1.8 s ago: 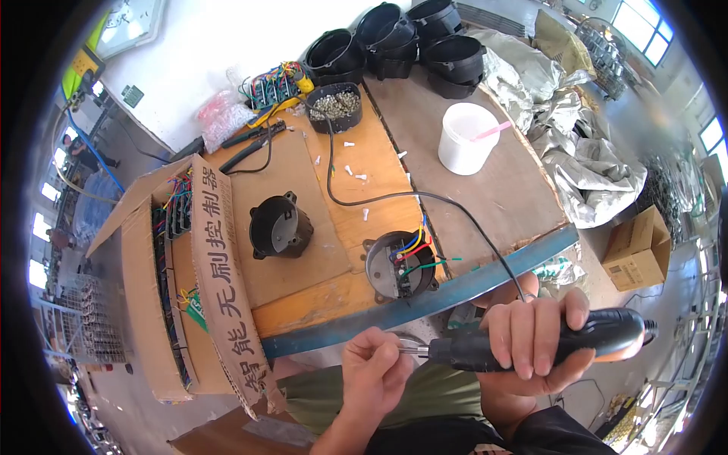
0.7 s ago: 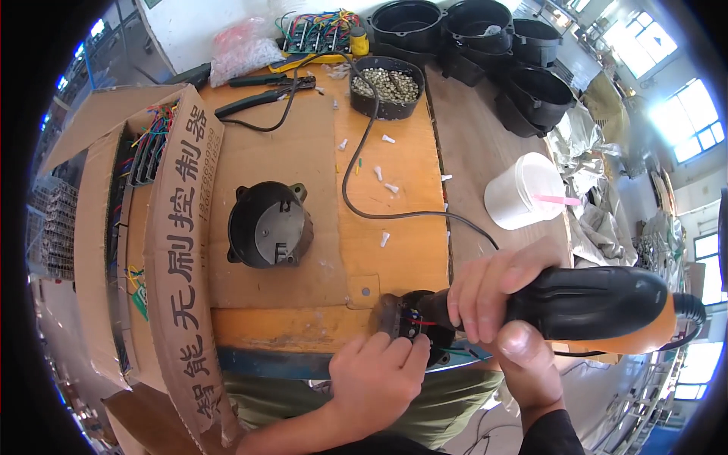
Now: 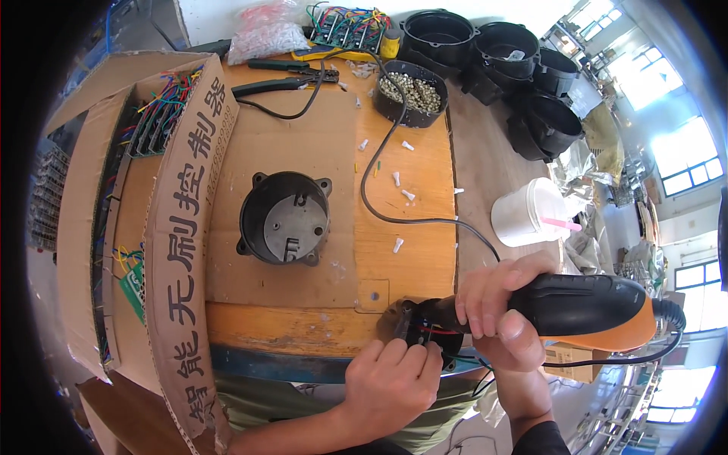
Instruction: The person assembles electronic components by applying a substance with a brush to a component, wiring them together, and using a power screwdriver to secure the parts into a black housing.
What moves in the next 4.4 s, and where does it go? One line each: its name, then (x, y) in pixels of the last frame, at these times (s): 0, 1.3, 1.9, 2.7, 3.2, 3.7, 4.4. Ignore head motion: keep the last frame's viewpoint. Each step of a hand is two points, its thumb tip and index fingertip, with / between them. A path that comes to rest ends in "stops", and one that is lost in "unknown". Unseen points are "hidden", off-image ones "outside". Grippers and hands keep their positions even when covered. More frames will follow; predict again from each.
orange and black power screwdriver: (557, 311) (552, 331) (555, 332) (546, 324) (545, 345) (548, 317) (542, 336)
left hand: (421, 365)/(427, 351) (436, 364)/(433, 349) (420, 378)/(415, 353) (423, 383)/(424, 356) (420, 375)/(423, 349) (426, 370)/(423, 346) (428, 370)/(422, 348)
right hand: (494, 327)/(513, 278) (506, 344)/(519, 299) (501, 345)/(519, 302) (445, 336)/(473, 301) (435, 339)/(471, 317) (438, 322)/(473, 280) (450, 329)/(480, 305)

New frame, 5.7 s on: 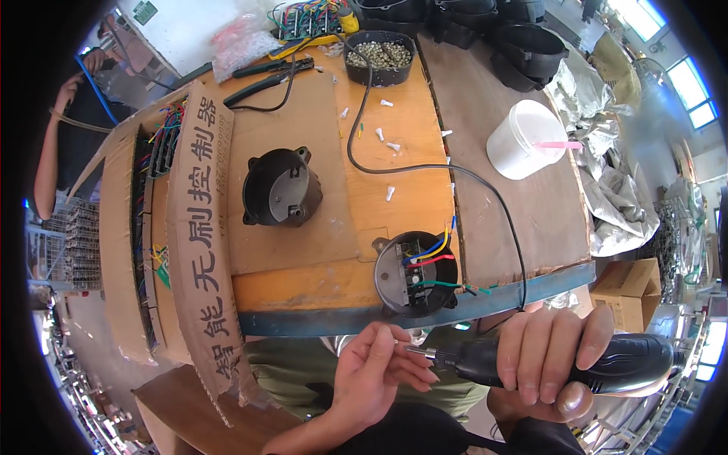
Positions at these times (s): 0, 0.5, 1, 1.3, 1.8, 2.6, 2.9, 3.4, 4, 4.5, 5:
orange and black power screwdriver: (563, 359) (558, 380) (584, 319) (554, 279) (537, 279) (517, 331) (522, 324) (520, 291) (522, 313) (568, 291) (533, 215)
left hand: (379, 329)/(405, 336) (384, 345)/(403, 359) (416, 333)/(386, 307) (432, 322)/(428, 314) (427, 310)/(429, 295) (443, 306)/(373, 247) (442, 301)/(366, 244) (437, 297)/(375, 248) (435, 292)/(376, 251) (439, 301)/(381, 246) (443, 300)/(382, 244)
right hand: (569, 398)/(594, 347) (548, 428)/(579, 392) (626, 356)/(644, 306) (442, 302)/(474, 246) (405, 296)/(420, 257) (397, 320)/(414, 298) (405, 308)/(419, 285) (403, 300)/(415, 277) (408, 308)/(418, 282) (431, 298)/(442, 233) (427, 233)/(438, 185)

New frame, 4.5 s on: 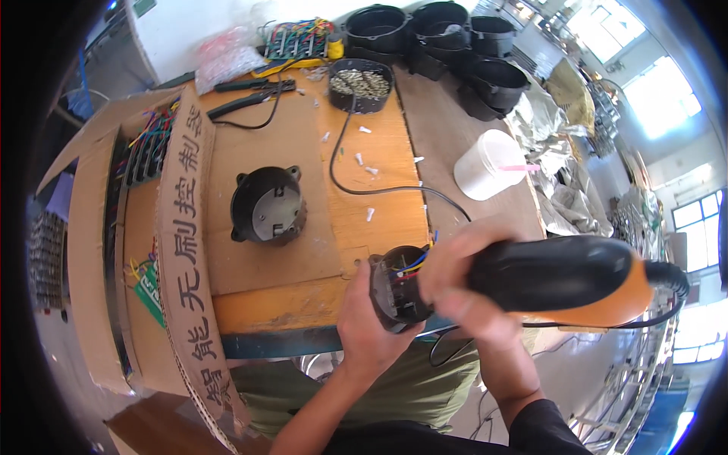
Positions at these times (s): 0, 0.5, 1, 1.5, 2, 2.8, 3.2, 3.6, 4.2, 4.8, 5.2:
orange and black power screwdriver: (546, 280) (511, 225) (505, 241) (524, 228) (504, 220) (491, 214) (496, 261) stops
black round housing with wired board: (402, 288) (406, 288) (400, 293) (412, 305) outside hidden hidden hidden hidden hidden hidden
green circuit board with wires: hidden hidden hidden (153, 307) (153, 307) (153, 307) (153, 307) (115, 306) (125, 307) (139, 311) (135, 309)
green circuit board with wires: (149, 291) (149, 291) (149, 291) (149, 291) (149, 291) (149, 291) (169, 291) (121, 307) (124, 280) (137, 287) (120, 322)
left hand: (419, 313)/(367, 263) (424, 311)/(368, 261) (423, 314)/(367, 267) (438, 318)/(380, 268) outside (157, 448)/(147, 446) (188, 312)/(135, 265) (151, 311)/(75, 286) (134, 299)/(133, 295) (148, 301)/(146, 298) (123, 329)/(125, 313)
right hand: (437, 297)/(444, 241) (421, 245)/(430, 203) (410, 258)/(423, 227) (428, 251)/(436, 204) unknown

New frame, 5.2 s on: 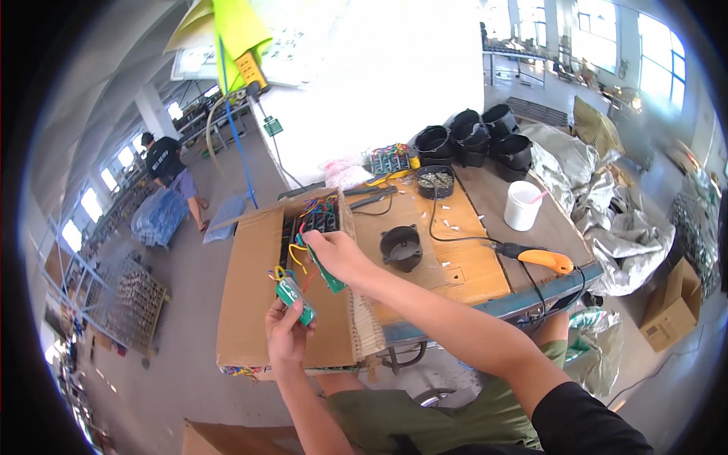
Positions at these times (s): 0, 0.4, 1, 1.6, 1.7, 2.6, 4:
green circuit board with wires: (330, 274) (423, 256) (461, 293) (469, 312) (463, 313) (447, 320) (455, 315)
green circuit board with wires: (295, 301) (304, 294) (331, 311) stops
left hand: (301, 300)/(302, 295) (296, 300)/(304, 293) (460, 324)/(435, 287) (459, 300)/(459, 287) (446, 298)/(458, 289) (414, 294)/(440, 289) (468, 334)/(453, 297)
right hand: (309, 233)/(313, 258) (408, 220)/(397, 243) (466, 264)/(449, 262) (469, 284)/(472, 292) (464, 295)/(470, 295) (462, 306)/(462, 304) (534, 192)/(544, 189)

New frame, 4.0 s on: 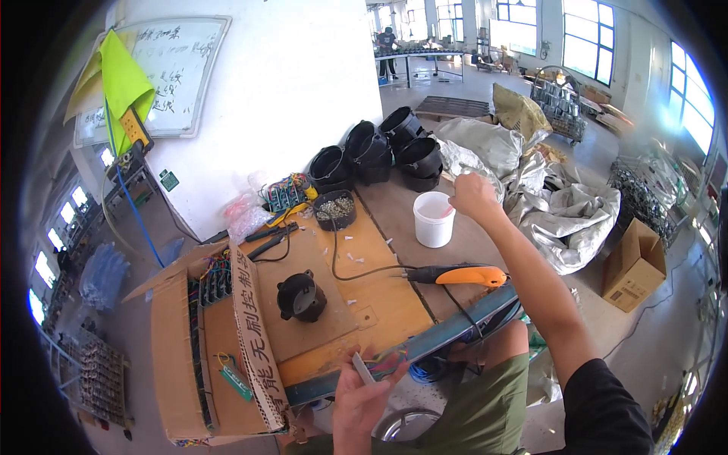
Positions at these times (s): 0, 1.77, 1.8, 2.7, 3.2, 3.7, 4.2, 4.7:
green circuit board with wires: (364, 370) (371, 354) (368, 356) (364, 376) (345, 382) (344, 386) (376, 430) (354, 399)
pink plastic applicator: (448, 212) (402, 335) (401, 340) (392, 354) (452, 197) (432, 216) stops
left hand: (385, 386)/(362, 346) (388, 364)/(360, 328) (386, 365)/(357, 330) (378, 382)/(352, 346) (376, 382)/(338, 349) (376, 384)/(345, 340) (396, 443)/(377, 406) (396, 413)/(346, 372)
right hand: (447, 199)/(459, 193) (427, 321)/(424, 318) (425, 325)/(422, 323) (412, 336)/(411, 338) (474, 198)/(470, 199) (563, 274)/(564, 270) (522, 385)/(529, 379) (515, 392)/(517, 391)

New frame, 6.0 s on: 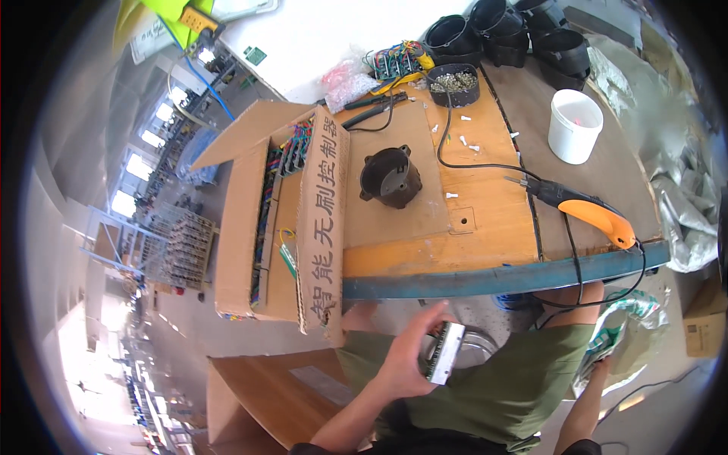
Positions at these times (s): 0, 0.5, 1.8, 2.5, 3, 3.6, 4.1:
green circuit board with wires: (444, 351) (486, 363) (455, 331) (567, 224) (513, 206) (496, 247) (489, 245)
black round housing: hidden (613, 355) (464, 240) (475, 247) (469, 240) (475, 248) (475, 245)
left hand: (455, 359)/(448, 304) (473, 386)/(474, 336) (463, 389)/(454, 291) (498, 283)/(420, 222) (504, 280)/(420, 221) (496, 274)/(436, 227) (477, 291)/(422, 235)
right hand: (597, 347)/(601, 348) (625, 335)/(626, 336) (489, 351)/(492, 305) (594, 228)/(588, 228) (532, 198)/(540, 188) (477, 232)/(480, 220) (471, 243)/(476, 212)

